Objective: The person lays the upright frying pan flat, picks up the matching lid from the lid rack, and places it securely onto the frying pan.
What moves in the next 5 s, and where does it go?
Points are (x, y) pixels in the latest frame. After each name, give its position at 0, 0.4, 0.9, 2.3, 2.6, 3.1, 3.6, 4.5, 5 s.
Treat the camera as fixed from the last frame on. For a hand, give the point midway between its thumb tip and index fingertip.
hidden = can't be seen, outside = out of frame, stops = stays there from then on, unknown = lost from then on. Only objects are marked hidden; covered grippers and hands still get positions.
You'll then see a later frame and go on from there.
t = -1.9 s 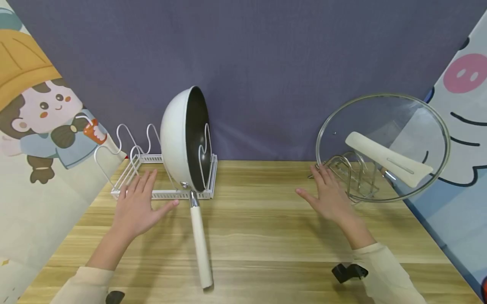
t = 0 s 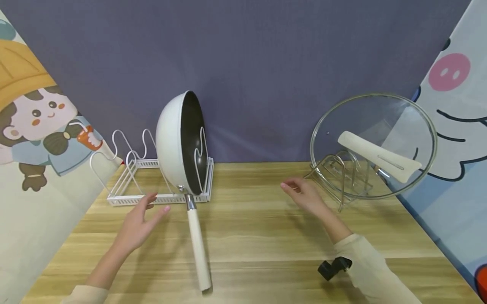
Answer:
left hand: (161, 200) (166, 201) (175, 200) (189, 208) (191, 208) (189, 211) (190, 212) stops
right hand: (286, 184) (277, 188) (269, 192) (265, 198) (265, 199) (260, 200) (258, 204) (250, 210) (247, 212)

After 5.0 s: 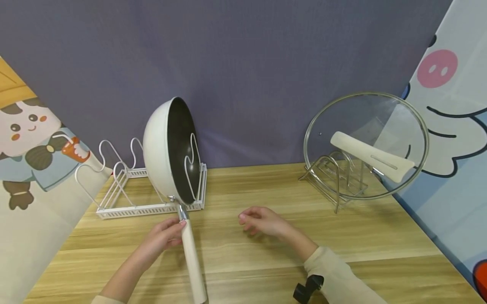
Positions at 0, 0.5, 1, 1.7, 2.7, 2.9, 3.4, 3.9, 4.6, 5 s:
right hand: (241, 218) (238, 221) (236, 223) (232, 226) (223, 231) (221, 232) (216, 235) (212, 238) (207, 247) (202, 250)

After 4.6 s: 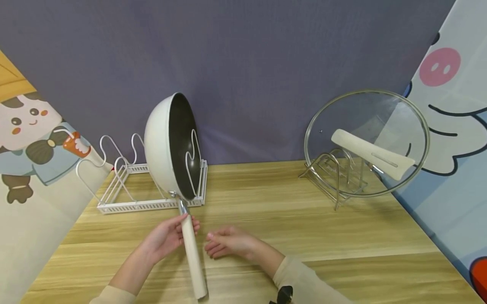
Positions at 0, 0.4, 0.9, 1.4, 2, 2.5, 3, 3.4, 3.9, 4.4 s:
right hand: (208, 242) (203, 245) (195, 253) (189, 261) (181, 266) (176, 267) (179, 264) stops

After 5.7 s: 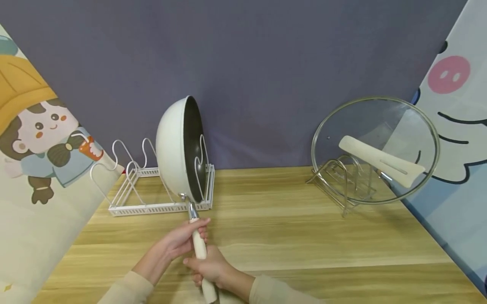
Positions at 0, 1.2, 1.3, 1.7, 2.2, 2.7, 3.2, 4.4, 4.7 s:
white frying pan with dark interior: (183, 153) (166, 131) (162, 126) (142, 110) (147, 108) (160, 109) (179, 111) (194, 116) (196, 122)
left hand: (208, 224) (203, 214) (201, 213) (197, 215) (200, 218) (207, 220) (217, 222) (234, 225) (237, 224)
right hand: (188, 265) (186, 262) (184, 260) (183, 257) (184, 257) (190, 257) (194, 255) (224, 262) (229, 262)

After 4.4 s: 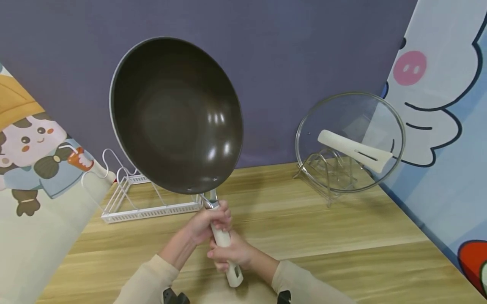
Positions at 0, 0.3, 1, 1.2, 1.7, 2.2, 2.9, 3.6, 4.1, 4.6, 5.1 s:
white frying pan with dark interior: (178, 119) (180, 125) (200, 129) (207, 135) (211, 132) (218, 136) (225, 132) (227, 129) (234, 131) (237, 138) (243, 143)
left hand: (222, 220) (225, 219) (224, 220) (227, 221) (238, 218) (248, 217) (248, 222) (249, 220) (251, 221) (255, 222) (256, 223)
right hand: (214, 256) (219, 255) (221, 254) (224, 255) (229, 256) (237, 260) (234, 263) (235, 259) (236, 259) (240, 260) (241, 260)

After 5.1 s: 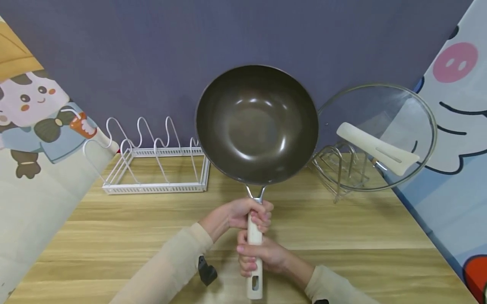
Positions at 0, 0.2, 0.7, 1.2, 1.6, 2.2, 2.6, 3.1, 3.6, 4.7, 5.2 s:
white frying pan with dark interior: (257, 129) (256, 133) (255, 142) (254, 151) (254, 154) (252, 154) (253, 155) (253, 157) (254, 160) (257, 166) (257, 167)

